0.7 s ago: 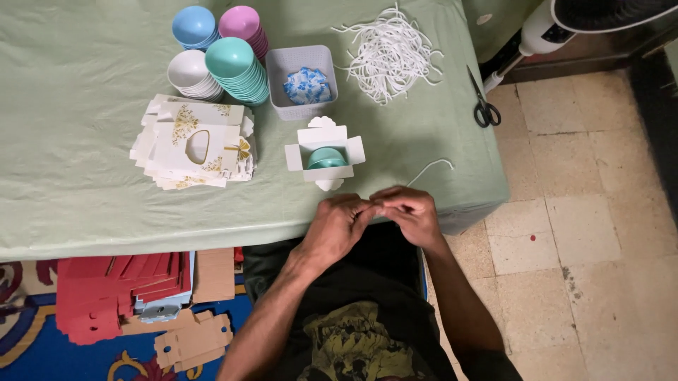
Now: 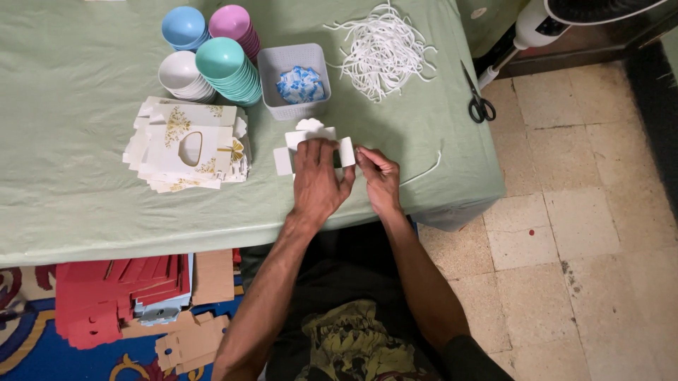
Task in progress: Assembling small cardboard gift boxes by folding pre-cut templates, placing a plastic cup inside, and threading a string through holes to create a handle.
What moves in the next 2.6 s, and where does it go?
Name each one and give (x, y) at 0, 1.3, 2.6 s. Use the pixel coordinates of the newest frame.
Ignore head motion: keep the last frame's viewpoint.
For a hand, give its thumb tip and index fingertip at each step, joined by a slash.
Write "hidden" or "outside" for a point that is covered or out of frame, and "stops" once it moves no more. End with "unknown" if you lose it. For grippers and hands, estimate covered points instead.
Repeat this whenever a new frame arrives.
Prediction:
open white cardboard gift box: (315, 156) (299, 156) (318, 154)
left hand: (349, 168)/(338, 147) (322, 160)/(323, 160) (341, 158)/(339, 158)
right hand: (358, 155)/(358, 146) (334, 161)/(334, 156) (352, 164)/(347, 161)

